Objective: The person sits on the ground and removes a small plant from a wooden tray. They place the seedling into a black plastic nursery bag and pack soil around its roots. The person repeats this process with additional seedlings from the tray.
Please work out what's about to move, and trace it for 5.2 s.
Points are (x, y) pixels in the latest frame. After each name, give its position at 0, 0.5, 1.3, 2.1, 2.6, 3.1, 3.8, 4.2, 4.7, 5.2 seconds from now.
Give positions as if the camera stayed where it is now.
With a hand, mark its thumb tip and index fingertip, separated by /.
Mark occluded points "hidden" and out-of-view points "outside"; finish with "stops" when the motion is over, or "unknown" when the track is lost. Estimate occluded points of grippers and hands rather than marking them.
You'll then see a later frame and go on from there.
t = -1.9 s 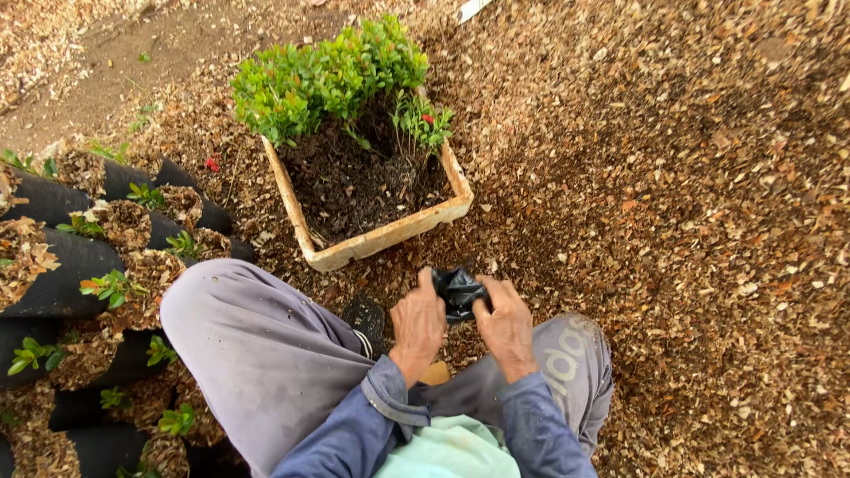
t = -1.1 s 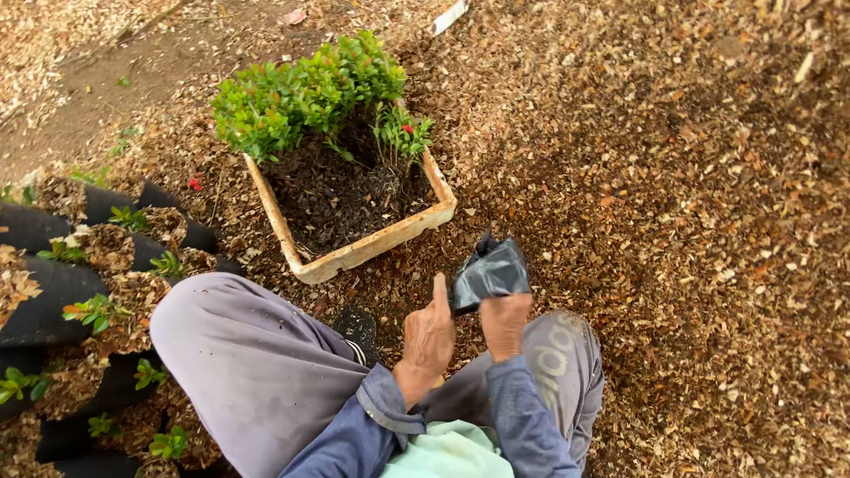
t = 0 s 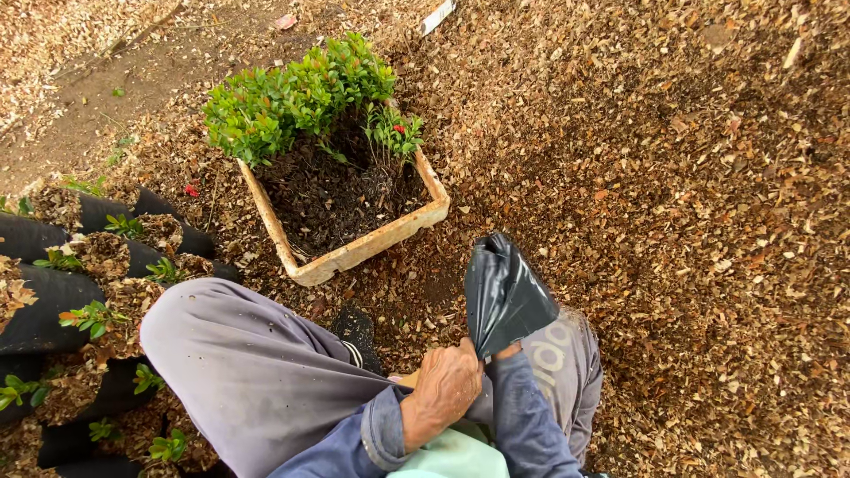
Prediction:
black plastic nursery bag: (505, 295) (508, 312) (491, 323) (400, 277) (422, 298) (429, 304) (432, 298) (420, 292) (440, 291) (436, 280)
left hand: (483, 360)/(470, 357) (453, 253)/(482, 215) (454, 284)/(475, 296) (372, 258)/(367, 245) (407, 279)/(389, 259) (411, 279)/(400, 271) (412, 280)/(407, 286) (413, 298)/(412, 303) (414, 295)/(414, 299) (417, 293)/(395, 278)
right hand: (491, 277)/(482, 267) (492, 300)/(482, 289) (473, 322)/(462, 315) (421, 273)/(425, 277) (581, 238)/(584, 238) (563, 270)/(608, 286) (516, 263)/(523, 250) (438, 268)/(433, 270) (427, 301)/(424, 297) (471, 276)/(481, 244)

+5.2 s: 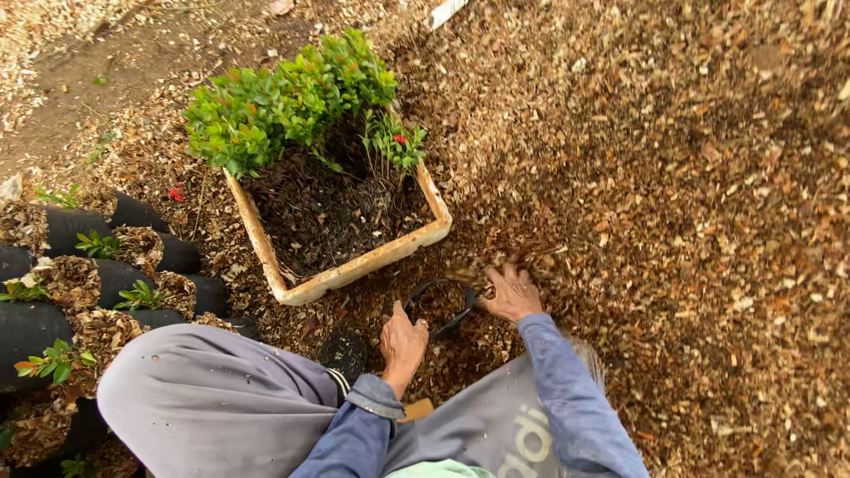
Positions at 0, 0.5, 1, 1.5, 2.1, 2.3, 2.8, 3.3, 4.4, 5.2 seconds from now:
black plastic nursery bag: (440, 307) (438, 314) (424, 321) (429, 324) (427, 309) (427, 313) (420, 315) (430, 312) (420, 309) (431, 316)
left hand: (419, 322)/(396, 302) (411, 315)/(393, 303) (409, 311)/(408, 318) (407, 314)/(398, 310) (406, 307)/(392, 297) (401, 292)/(392, 293) (395, 291)/(395, 297) (416, 282)/(413, 276) (399, 299)/(390, 286) (402, 302)/(389, 304)
right hand: (477, 303)/(490, 266) (483, 300)/(508, 271) (430, 327)/(436, 315) (455, 308)/(457, 285) (470, 303)/(468, 279) (483, 362)/(465, 323) (427, 312)/(425, 289) (516, 355)/(520, 319) (440, 301)/(436, 284) (457, 370)/(456, 362)

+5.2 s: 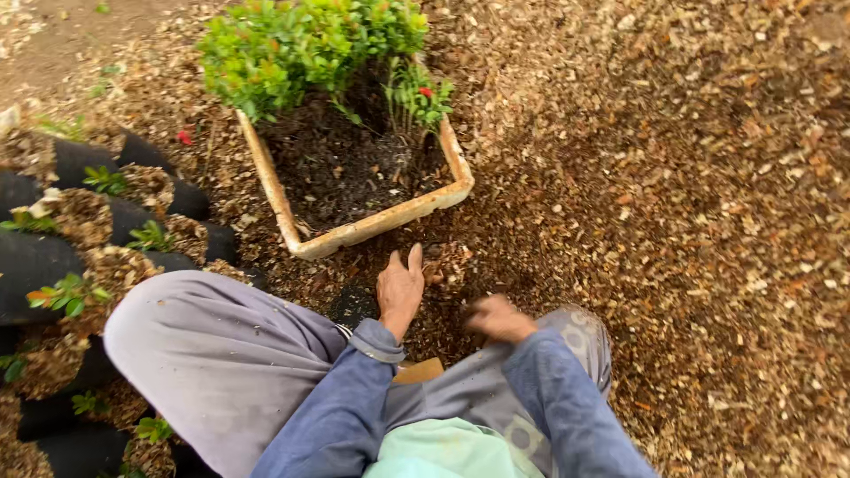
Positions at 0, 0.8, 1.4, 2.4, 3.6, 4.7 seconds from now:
black plastic nursery bag: (444, 271) (462, 269) (453, 290) (438, 288) (426, 295) (434, 280)
left hand: (415, 255)/(402, 257) (419, 258)/(424, 237) (427, 280)/(422, 285) (427, 294)/(415, 263) (418, 281)/(408, 244) (416, 271)/(399, 238)
right hand: (467, 324)/(465, 317) (522, 226)/(539, 209) (485, 284)/(492, 282) (446, 290)/(447, 287) (434, 284)/(439, 285) (430, 277)/(430, 275)

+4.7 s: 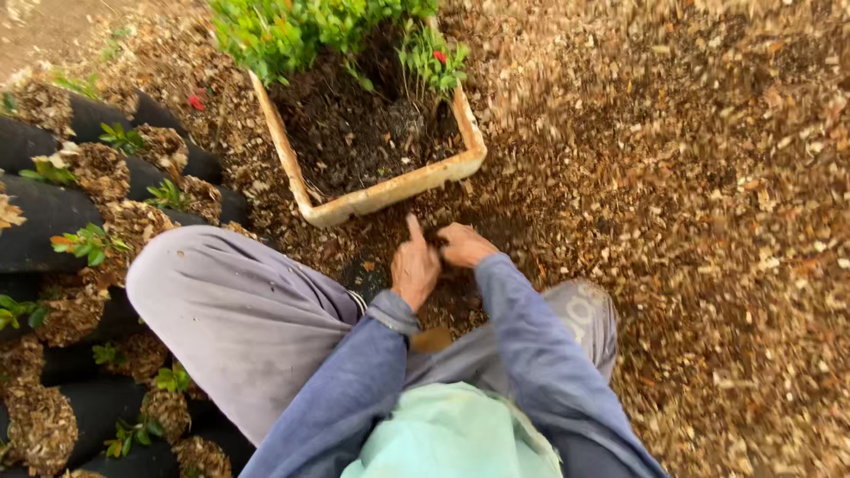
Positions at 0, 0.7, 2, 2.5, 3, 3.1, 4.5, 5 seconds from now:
seedling with red flower: (437, 65) (437, 65) (437, 65) (437, 65) (410, 69) (410, 77) (316, 101) (298, 116)
small green seedling: hidden hidden hidden hidden hidden hidden (390, 66) (419, 86)
leafy seedling clump with root ball: hidden hidden hidden hidden hidden hidden (340, 96) (313, 112)
left hand: (427, 251)/(411, 218) (428, 257)/(407, 226) (479, 281)/(469, 276) (454, 275)/(459, 254) (437, 238)/(438, 243) (411, 184)/(407, 184) (351, 125)/(349, 121) (337, 127)/(337, 133)
right hand: (440, 258)/(440, 256) (445, 255)/(440, 254) (376, 118)/(380, 106) (409, 108)/(418, 118) (405, 120)/(431, 98) (412, 118)/(430, 97) (381, 89)/(383, 82) (400, 92)/(398, 84)

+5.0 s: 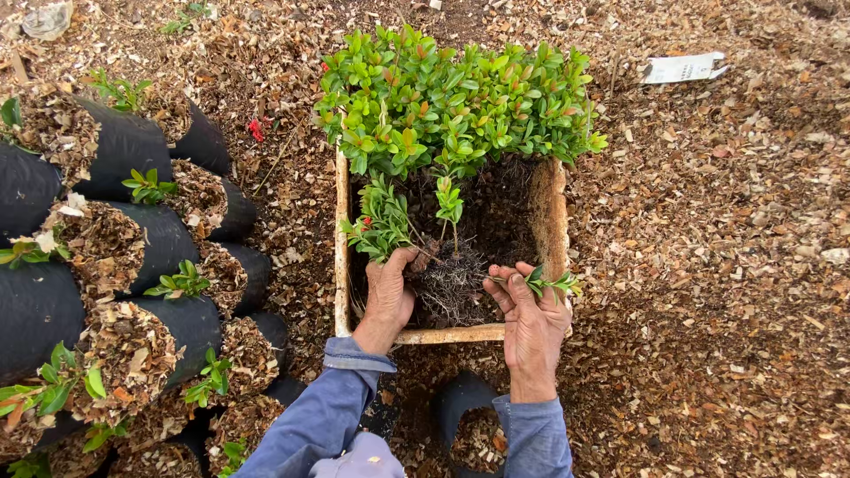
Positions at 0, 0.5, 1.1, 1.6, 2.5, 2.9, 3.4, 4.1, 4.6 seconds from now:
seedling with red flower: (375, 236) (355, 237) (383, 242) (368, 245) (378, 258) (380, 255) (357, 254) (374, 277) (350, 264)
small green seedling: (545, 283) (592, 300) (514, 222) stops
small green seedling: (449, 207) (409, 174) (475, 236) (598, 284) (559, 235) stops
small green seedling: hidden (443, 187) (442, 194) (432, 197) (574, 258) (593, 265) (580, 239) stops
leafy seedling clump with root ball: (390, 219) (371, 221) (404, 223) (384, 226) (399, 234) (452, 219) (452, 221) (546, 267) (556, 275)
left hand: (413, 254)/(409, 254) (397, 249)/(391, 243) (415, 265)/(401, 251) (405, 248)/(391, 231) (414, 267)/(386, 235) (414, 260)/(398, 244) (394, 258)/(380, 239) (411, 285)/(412, 272) (375, 256)/(370, 248)
right hand: (519, 279)/(519, 266) (559, 287)/(558, 276) (474, 283)/(484, 266) (542, 283)/(537, 277) (516, 275)/(512, 267) (541, 273)/(538, 266) (564, 271)/(564, 269) (528, 253)/(525, 251) (564, 256)/(556, 255)

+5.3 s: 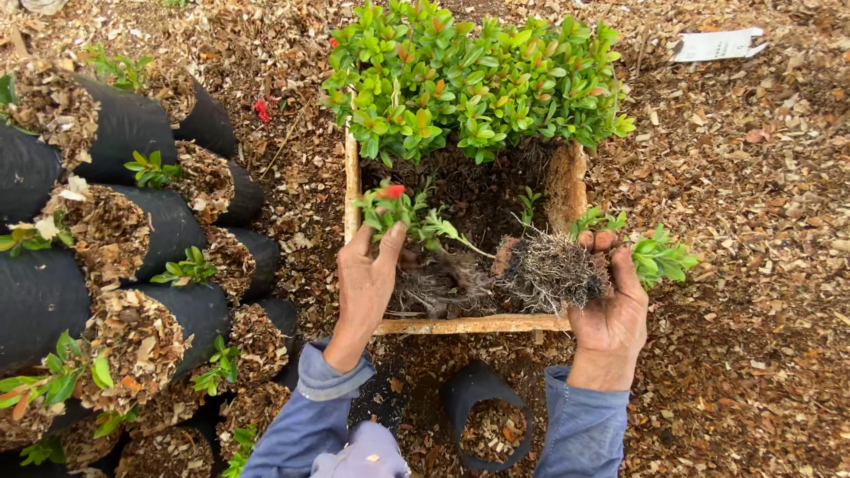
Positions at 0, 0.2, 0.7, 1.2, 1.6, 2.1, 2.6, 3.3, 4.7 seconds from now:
seedling with red flower: (392, 214) (398, 212) (400, 219) (537, 219) (424, 234) (522, 237) (405, 219) stops
leafy seedling clump with root ball: (604, 266) (594, 258) (449, 222) (449, 222) (449, 222) (449, 222) (458, 221) (504, 232) (425, 212)
small green seedling: hidden hidden hidden (348, 228) (371, 237) (385, 231) hidden hidden hidden
small green seedling: hidden hidden hidden hidden hidden hidden hidden (534, 212) (486, 209)
left hand: (401, 232)/(401, 214) (390, 223)/(405, 224) (406, 241)/(425, 242) (376, 239)/(394, 234) (388, 255)/(396, 250) (396, 250)/(395, 230) (414, 252)/(365, 212) (492, 269)/(497, 243) (440, 258)/(450, 239)
right hand: (631, 245)/(620, 241) (603, 233)/(595, 230) (496, 192)/(522, 167) (520, 243)/(520, 233) (442, 268)/(455, 235) (492, 256)/(489, 245) (486, 227)/(494, 202) (498, 253)/(493, 233) (479, 259)/(485, 228)

